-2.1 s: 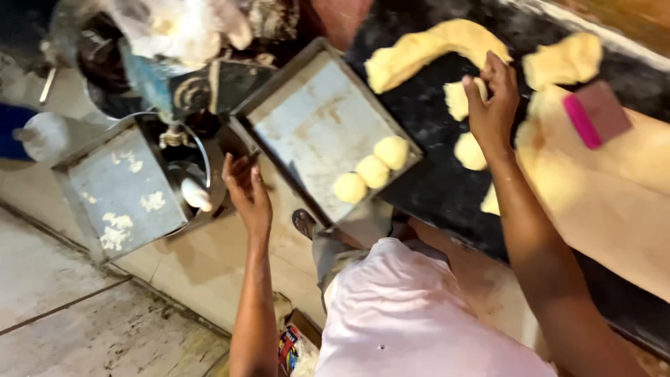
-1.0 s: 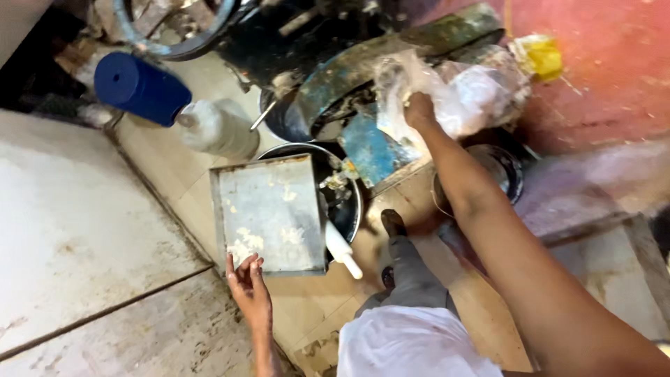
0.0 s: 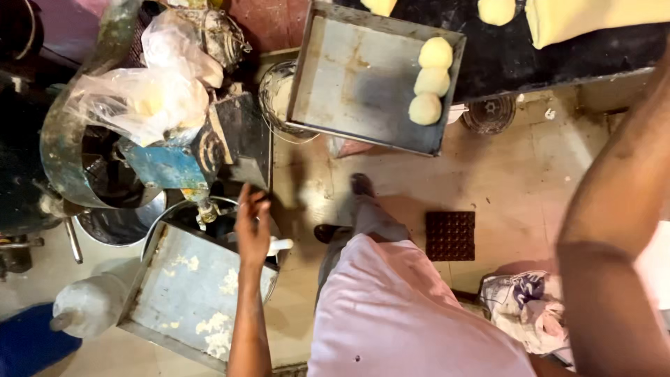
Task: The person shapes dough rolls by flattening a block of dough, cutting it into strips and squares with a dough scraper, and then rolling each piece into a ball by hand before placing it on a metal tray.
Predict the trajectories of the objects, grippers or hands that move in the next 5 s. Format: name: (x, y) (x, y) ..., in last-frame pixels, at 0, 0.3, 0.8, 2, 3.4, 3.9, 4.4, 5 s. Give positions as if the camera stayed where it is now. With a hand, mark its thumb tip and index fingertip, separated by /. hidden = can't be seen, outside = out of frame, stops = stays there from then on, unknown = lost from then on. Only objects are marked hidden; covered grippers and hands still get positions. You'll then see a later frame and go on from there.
round dough ball: (496, 9) (496, 9) (496, 9) outside (484, 20) (414, 125) (429, 140) (432, 122)
left hand: (265, 205)/(247, 185) (346, 169)/(323, 144) (365, 150)/(334, 149) outside (411, 120)/(395, 112) (381, 154)/(369, 151) (381, 137)/(372, 136) (468, 25)/(436, 22)
right hand: (523, 6)/outside (417, 77)/(407, 67) (440, 43)/(429, 39) outside (484, 26)/(486, 1) (418, 126)/(413, 116) (440, 137)/(419, 137) outside

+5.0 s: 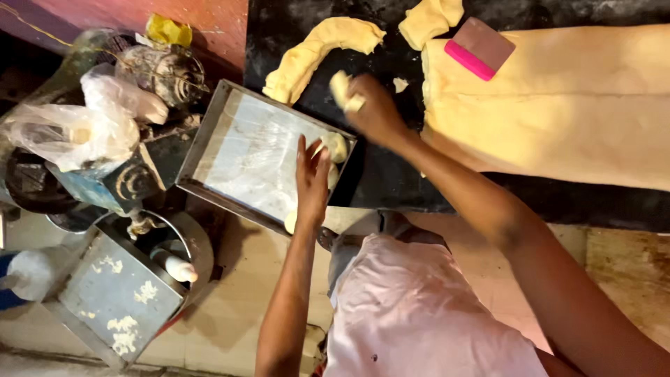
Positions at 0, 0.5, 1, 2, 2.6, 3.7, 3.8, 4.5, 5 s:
cut piece of dough: (344, 91) (341, 117) (337, 100) (403, 80) (318, 147) (308, 164) (309, 158) (326, 125) (286, 168)
small dough scrap: (400, 85) (368, 93) hidden hidden hidden hidden hidden hidden hidden
left hand: (319, 151)/(301, 136) (330, 111)/(339, 105) (334, 97)/(333, 88) (391, 104)/(389, 49) (317, 153)/(320, 136) (311, 176)/(312, 155) (308, 163)/(313, 150) (334, 139)/(326, 117) (283, 168)/(281, 141)
right hand: (350, 110)/(352, 97) (375, 98)/(368, 88) (376, 37)/(368, 15) (412, 76)/(408, 48) (346, 155)/(327, 149) (378, 63)/(375, 57) (377, 54)/(374, 43) (335, 123)/(326, 95) (314, 194)/(295, 185)

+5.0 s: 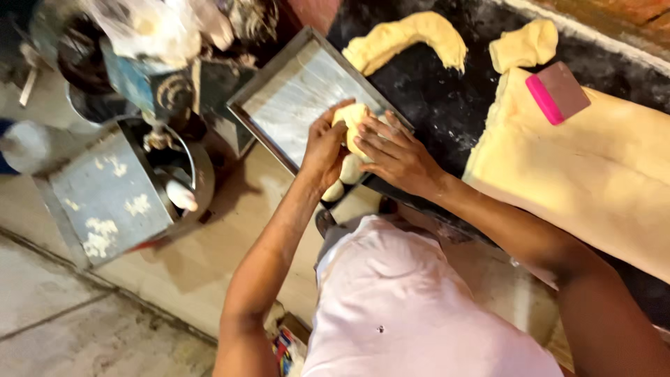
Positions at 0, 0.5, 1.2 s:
cut piece of dough: (352, 126) (336, 125) (355, 116)
left hand: (347, 125)/(354, 100) (331, 130)/(342, 95) (334, 72)/(374, 83)
right hand: (372, 158)/(361, 141) (341, 156)/(338, 152) (380, 150)/(383, 125)

